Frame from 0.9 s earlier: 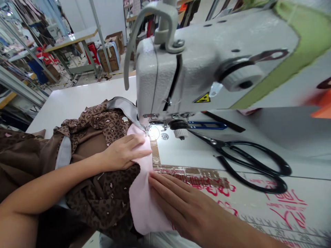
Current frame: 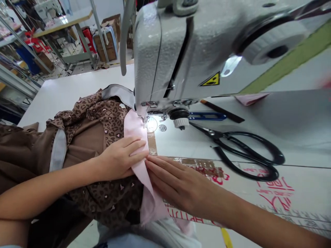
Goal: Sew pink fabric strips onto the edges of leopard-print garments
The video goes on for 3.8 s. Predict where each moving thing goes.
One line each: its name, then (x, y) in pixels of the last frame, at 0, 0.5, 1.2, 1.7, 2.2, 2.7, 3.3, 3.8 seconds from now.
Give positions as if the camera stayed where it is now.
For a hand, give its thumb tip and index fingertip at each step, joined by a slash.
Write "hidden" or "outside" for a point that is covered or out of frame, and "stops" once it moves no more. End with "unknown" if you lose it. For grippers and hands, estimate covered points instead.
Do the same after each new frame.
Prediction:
pink fabric strip: (141, 167) (138, 159) (144, 163) (142, 159) (138, 161) (139, 160) (137, 159) (146, 158)
brown leopard-print garment: (85, 148) (82, 142) (82, 144) (84, 140) (80, 141) (83, 138) (83, 136) (81, 142)
left hand: (140, 162)/(148, 153) (138, 147)/(148, 139) (143, 160)/(146, 156) (138, 146)/(142, 145) (142, 149)/(141, 149) (138, 142)/(145, 140) (135, 142)/(138, 141) (145, 148)/(143, 147)
right hand: (156, 184)/(147, 174) (153, 166)/(145, 159) (155, 156)/(150, 153) (154, 142)/(148, 138) (155, 140)/(147, 133) (157, 146)/(149, 145) (155, 147)/(147, 144) (157, 139)/(147, 134)

